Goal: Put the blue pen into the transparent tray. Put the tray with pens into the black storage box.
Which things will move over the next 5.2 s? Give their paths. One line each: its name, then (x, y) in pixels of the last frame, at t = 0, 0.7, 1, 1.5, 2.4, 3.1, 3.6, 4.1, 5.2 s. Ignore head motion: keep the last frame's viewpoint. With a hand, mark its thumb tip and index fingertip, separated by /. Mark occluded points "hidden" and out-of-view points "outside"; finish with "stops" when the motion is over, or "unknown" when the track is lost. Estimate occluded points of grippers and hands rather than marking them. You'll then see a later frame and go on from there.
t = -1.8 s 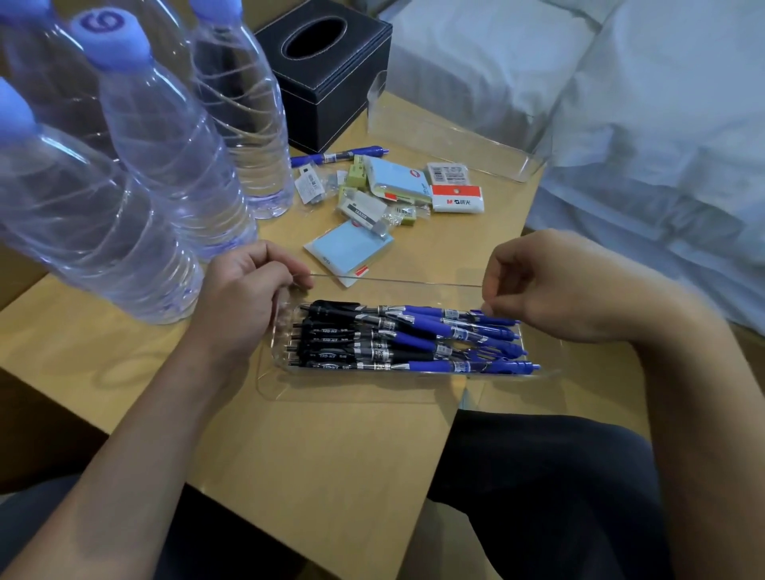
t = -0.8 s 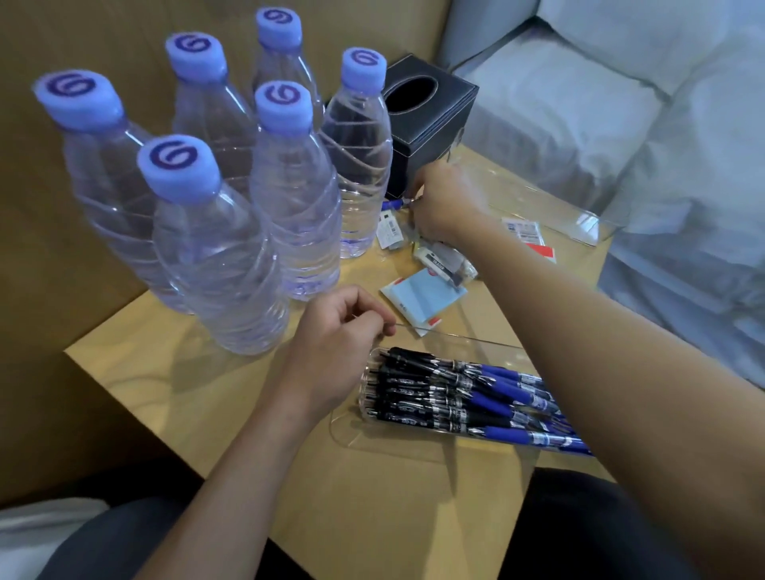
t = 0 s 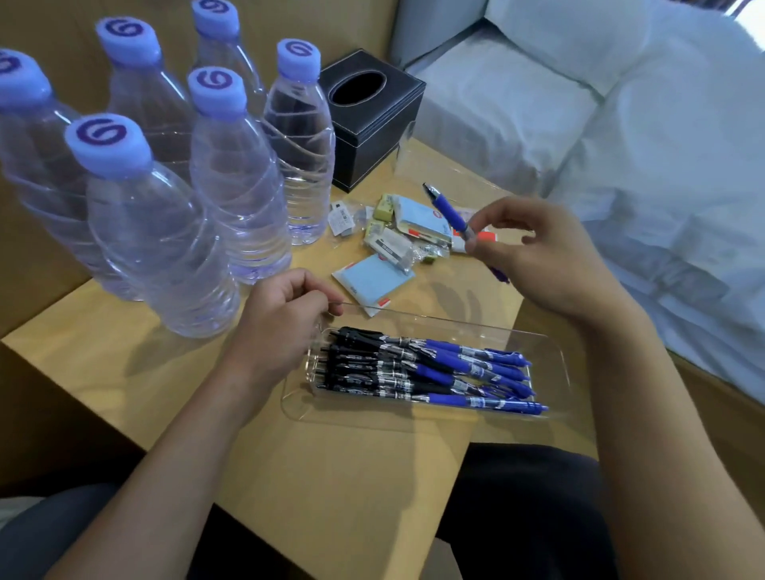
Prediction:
blue pen: (465, 232) (465, 342) (465, 342) (465, 342) (465, 342) (470, 341) hidden hidden hidden
transparent tray with pens: (427, 368) (427, 368) (427, 368) (427, 368) (427, 368) (419, 367) (483, 247) (414, 119) (360, 85)
white eraser in clear wrapper: (392, 246) (392, 246) (392, 246) (389, 254) (441, 277) stops
left hand: (320, 306)/(340, 306) (320, 301)/(339, 305) (321, 297)/(341, 302) (324, 297)/(344, 306) (324, 300)/(340, 305) (316, 287)/(338, 303) (333, 299)/(349, 307) (337, 298)/(351, 304) (339, 302)/(355, 302)
right hand: (464, 242)/(467, 236) (471, 310)/(473, 311) (431, 267)/(427, 269) (402, 262)/(402, 251) (448, 287)/(449, 265) (441, 418)/(456, 319) (470, 256)/(522, 233) (380, 76)/(421, 109) (464, 176)/(457, 159)

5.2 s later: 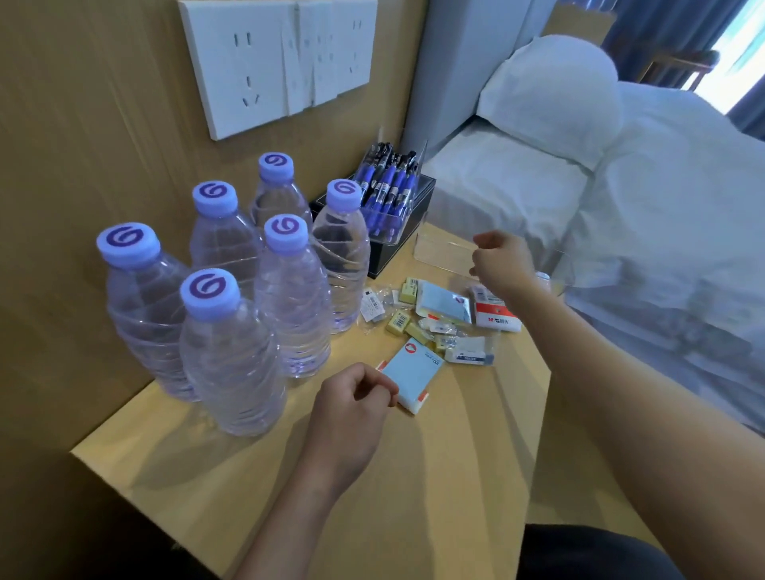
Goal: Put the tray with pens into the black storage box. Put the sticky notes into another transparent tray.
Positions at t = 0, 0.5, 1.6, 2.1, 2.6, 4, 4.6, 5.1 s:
transparent plastic tray: (466, 257) (480, 262) (467, 449) (465, 459) stops
blue sticky note pack: (495, 310) (495, 310) (495, 310) (495, 310) (494, 308) (437, 391) (435, 443) (433, 491)
left hand: (379, 391)/(395, 391) (374, 386)/(392, 385) (334, 417)/(360, 402) (355, 390)/(380, 387) (361, 379)/(383, 378) (409, 383)/(420, 365) (405, 381)/(405, 366) (414, 411)/(419, 397)
right hand: (481, 260)/(472, 243) (492, 266)/(484, 267) (499, 464)/(503, 464) (527, 397)/(520, 393) (494, 304)/(483, 266) (436, 367)/(429, 362) (443, 429)/(477, 406) (436, 461)/(462, 440)

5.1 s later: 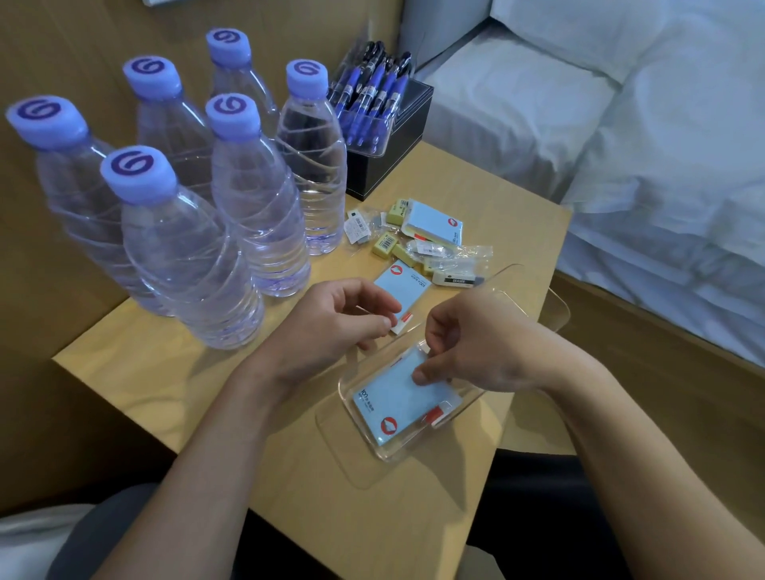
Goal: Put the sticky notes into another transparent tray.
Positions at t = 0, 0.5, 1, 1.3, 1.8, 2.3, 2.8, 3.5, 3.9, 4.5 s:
transparent plastic tray: (445, 373) (440, 378) (460, 366) (456, 372) (456, 372) (456, 372) (456, 372) (464, 374) (463, 369) (465, 365)
blue sticky note pack: (399, 289) (399, 289) (391, 285) (388, 293) (390, 267) (380, 288) (430, 311) (397, 391) (400, 375) (400, 375)
blue sticky note pack: (433, 224) (433, 224) (433, 224) (433, 224) (433, 224) (433, 224) (433, 224) (433, 224) (433, 224) (429, 203)
left hand: (391, 325)/(397, 313) (391, 353)/(407, 329) (398, 333)/(400, 318) (354, 294)/(374, 287) (374, 282)/(375, 257) (368, 287)/(389, 274) (366, 328)/(394, 291) (383, 345)/(404, 315) (378, 334)/(401, 317) (370, 329)/(395, 310)
right hand: (412, 374)/(440, 354) (426, 290)/(436, 314) (397, 293)/(362, 273) (383, 313)/(376, 273) (368, 272)/(402, 231) (395, 259)/(403, 255) (460, 295)/(460, 288) (416, 357)/(435, 348) (438, 270)/(469, 291) (417, 223)/(434, 191)

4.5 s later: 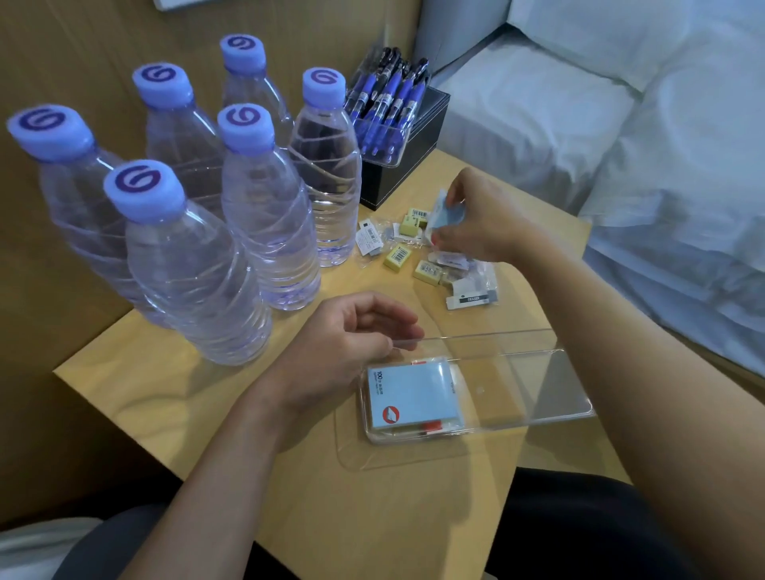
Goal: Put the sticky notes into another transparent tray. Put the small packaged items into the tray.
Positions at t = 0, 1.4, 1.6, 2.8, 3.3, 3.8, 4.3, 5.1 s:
blue sticky note pack: (445, 215) (420, 394) (413, 398) (403, 383) stops
white eraser in clear wrapper: (470, 293) (470, 293) (470, 293) (483, 296) (498, 406) (479, 407) stops
white eraser in clear wrapper: (449, 259) (449, 259) (449, 259) (449, 259) (449, 259) (449, 259) (457, 267) (505, 263)
left hand: (381, 348)/(409, 328) (347, 316)/(379, 298) (351, 315)/(380, 296) (369, 323)/(386, 322) (404, 359)/(432, 338) (379, 347)/(407, 333) stops
right hand: (431, 235)/(449, 202) (440, 369)/(459, 362) (431, 373)/(457, 372) (483, 290)/(494, 291) (495, 376)/(483, 390) (483, 292)/(480, 300) (462, 283)/(450, 256) (535, 255)/(516, 255)

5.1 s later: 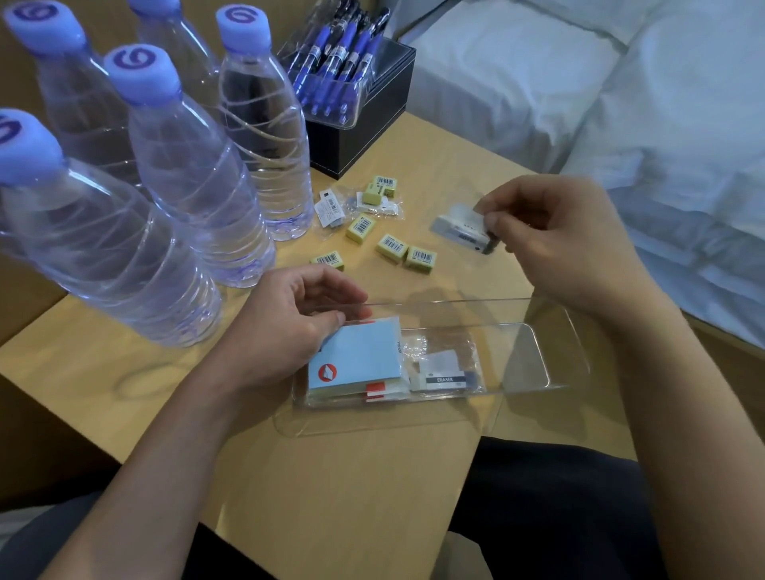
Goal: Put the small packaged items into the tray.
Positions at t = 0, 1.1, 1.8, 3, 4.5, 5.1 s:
white eraser in clear wrapper: (465, 227) (439, 362) (420, 357) (432, 369) stops
white eraser in clear wrapper: (330, 209) (330, 209) (330, 209) (328, 209) (341, 248) (363, 248)
left hand: (339, 318)/(361, 303) (338, 316)/(359, 302) (341, 312)/(365, 303) (331, 324)/(359, 312) (331, 255)/(333, 270) (348, 273)/(347, 291)
right hand: (498, 218)/(476, 219) (456, 340)/(433, 350) (449, 343)/(445, 359) (337, 228)/(315, 222) (345, 239)/(343, 212) (362, 242)/(361, 218)

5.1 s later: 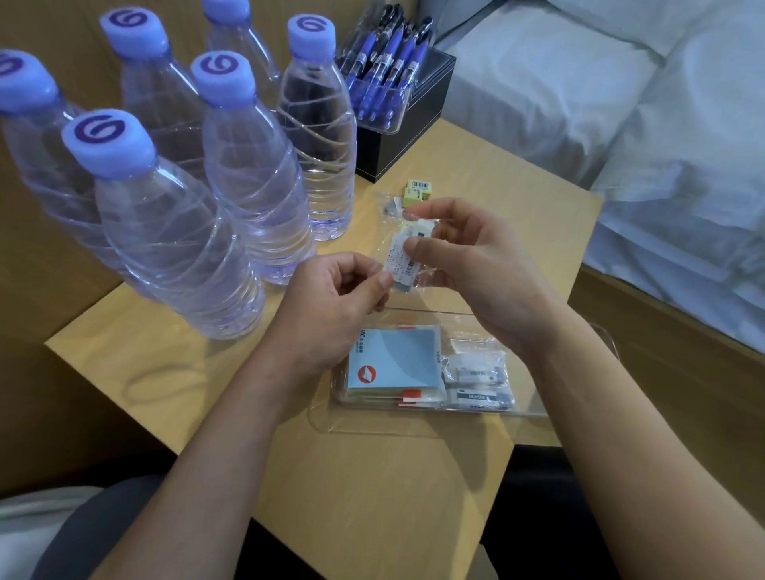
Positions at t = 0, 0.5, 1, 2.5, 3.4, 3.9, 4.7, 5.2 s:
white eraser in clear wrapper: (406, 251) (406, 257) (416, 275) (477, 358) stops
white eraser in clear wrapper: (394, 207) (394, 207) (394, 207) (394, 207) (394, 207) (404, 205) (439, 267) (450, 300)
left hand: (390, 275)/(389, 292) (388, 261)/(383, 286) (390, 264)/(394, 281) (392, 298)/(403, 300) (392, 303)/(406, 303) (397, 299)/(407, 301) (387, 244)/(387, 236) (448, 302)/(420, 309)
right hand: (407, 245)/(405, 221) (417, 250)/(420, 242) (421, 263)/(428, 267) (496, 357)/(465, 341) (444, 220)/(433, 220) (436, 222)/(426, 215) (476, 268)/(467, 271) (484, 293)/(470, 294)

